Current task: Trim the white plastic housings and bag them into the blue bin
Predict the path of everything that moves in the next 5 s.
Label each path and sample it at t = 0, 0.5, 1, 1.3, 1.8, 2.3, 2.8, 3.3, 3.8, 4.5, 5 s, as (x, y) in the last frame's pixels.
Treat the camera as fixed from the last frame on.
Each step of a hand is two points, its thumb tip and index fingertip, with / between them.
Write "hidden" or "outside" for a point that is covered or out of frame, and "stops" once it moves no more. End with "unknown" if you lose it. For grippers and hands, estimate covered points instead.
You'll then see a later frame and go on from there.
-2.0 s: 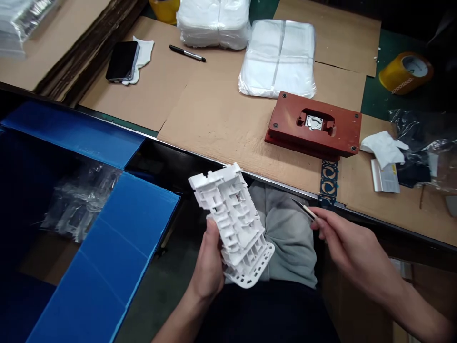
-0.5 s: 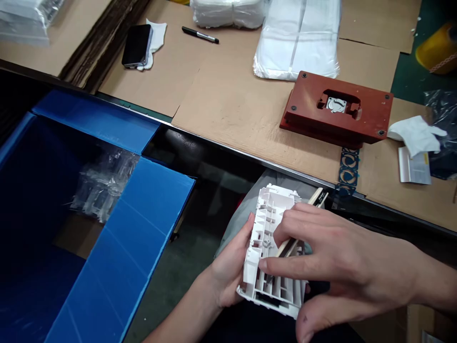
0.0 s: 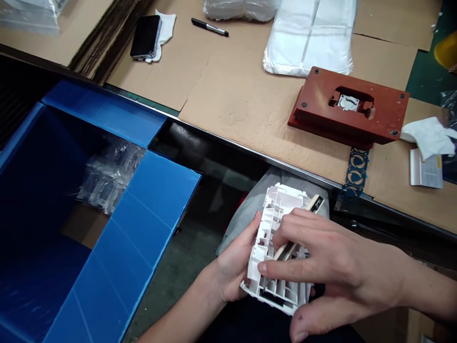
white plastic housing: (275, 248) (271, 236) (248, 207) (226, 191) (222, 192) (221, 194) (218, 191) (210, 189) (260, 222) (267, 254) (268, 254)
trimming knife: (298, 229) (299, 223) (312, 194) (307, 206) (299, 219) (300, 216) (293, 218) (281, 240) (324, 191) (349, 177) (349, 180)
left hand: (265, 211)/(306, 229) (258, 209)/(290, 216) (256, 201)/(250, 187) (248, 193)/(225, 173) (254, 199)/(224, 172) (249, 196)/(219, 174) (245, 191)/(217, 172) (239, 188)/(207, 170) (229, 189)/(272, 189) (242, 206)/(306, 262) (246, 212)/(306, 260)
right hand: (299, 342)/(259, 287) (296, 316)/(266, 265) (311, 201)/(304, 187) (306, 215)/(299, 202) (286, 227)/(288, 200) (286, 225)/(292, 197) (273, 242)/(287, 204) (275, 252)/(274, 225) (324, 197)/(314, 187) (308, 232)/(292, 202) (308, 235)/(292, 206)

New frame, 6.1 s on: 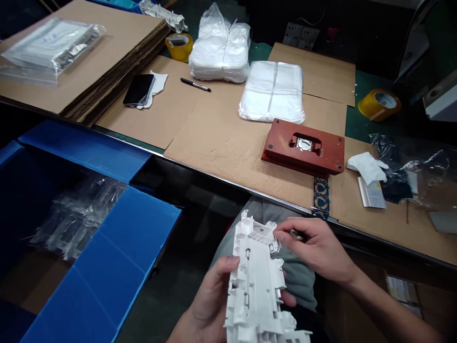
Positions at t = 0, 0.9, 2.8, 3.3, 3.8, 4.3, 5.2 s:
white plastic housing: (258, 281) (261, 262) (303, 296) (301, 293) (294, 273) (273, 265) (267, 257)
trimming knife: (298, 235) (422, 298) hidden hidden (407, 312) (308, 267) (303, 267)
metal heat sink with yellow strips: hidden hidden hidden hidden (386, 281) (288, 246) (279, 245)
left hand: (243, 257)/(285, 273) (265, 268)/(246, 219) (288, 282)/(321, 268) (285, 278)/(320, 265) (282, 266)/(295, 239) (275, 262)/(270, 229) (272, 256)/(272, 227)
right hand: (278, 233)/(274, 240) (405, 280)/(403, 278) unknown

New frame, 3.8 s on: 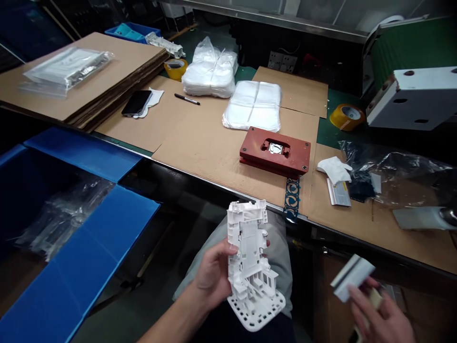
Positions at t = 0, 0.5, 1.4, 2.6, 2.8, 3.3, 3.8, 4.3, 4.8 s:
white plastic housing: (251, 259) (236, 254) (231, 247) (235, 294) (235, 292) (237, 291) stops
trimming knife: (369, 307) (267, 256) (262, 255) (259, 304) (258, 300) (260, 300) (263, 307) (265, 302) (262, 302)
metal heat sink with yellow strips: (352, 277) (252, 238) (244, 237) (235, 289) (234, 285) (236, 286) (239, 292) (239, 290) (238, 289)
left hand: (239, 251)/(259, 232) (236, 250)/(240, 224) (233, 244)/(241, 222) (242, 309)/(231, 253) (242, 306)/(231, 251) (244, 307)/(231, 256) (247, 313)/(240, 278) stops
right hand: (346, 287)/(350, 274) (248, 250)/(257, 230) (245, 250)/(249, 229) (238, 302)/(243, 273) (238, 298)/(241, 272) (242, 300)/(242, 274) (245, 304)/(245, 283) (244, 303)/(244, 281) (242, 301)/(243, 277)

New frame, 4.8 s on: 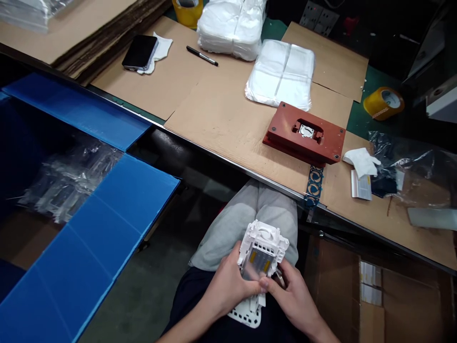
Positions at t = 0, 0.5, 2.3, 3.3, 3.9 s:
white plastic housing: (258, 269) (256, 268) (249, 222) (249, 218) (250, 215)
trimming knife: (281, 276) (277, 275) (392, 225) (292, 234) (291, 232)
metal heat sink with yellow strips: (257, 264) (255, 262) (251, 219) hidden hidden
black square gasket: hidden hidden (373, 192) (256, 218) (257, 217)
left hand: (268, 286)/(258, 253) (266, 281)/(257, 250) (258, 223)/(247, 209) (255, 222)/(238, 215) (254, 219)/(239, 213)
right hand: (262, 275)/(260, 254) (261, 272)/(258, 252) (370, 202)/(386, 197) (270, 220)/(277, 206) (270, 219)/(275, 205)

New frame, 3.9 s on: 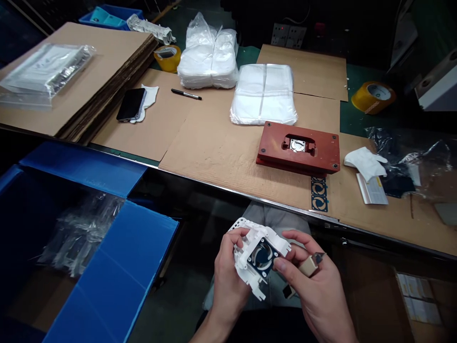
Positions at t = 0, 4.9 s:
white plastic housing: (256, 254) (225, 239)
trimming knife: (303, 272) (256, 204)
left hand: (261, 256)/(244, 252) (218, 241)/(221, 215)
right hand: (277, 259)/(281, 237) (230, 218)/(236, 222)

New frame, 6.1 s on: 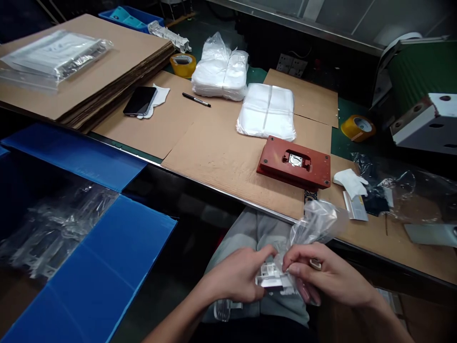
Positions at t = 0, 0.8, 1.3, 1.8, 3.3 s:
white plastic housing: (263, 281) (255, 272) (251, 267) (249, 273) (251, 269)
trimming knife: (315, 264) (313, 280) (318, 259) (294, 278) hidden
metal heat sink with yellow strips: (270, 281) (262, 270) (258, 264) (250, 264) hidden
clear plastic bag: (313, 229) (336, 262) (295, 228) (280, 226) (252, 252)
right hand: (289, 267)/(288, 278) (291, 277)/(286, 288) (310, 261)/(307, 269) (278, 279)/(269, 271) (256, 296)/(259, 302)

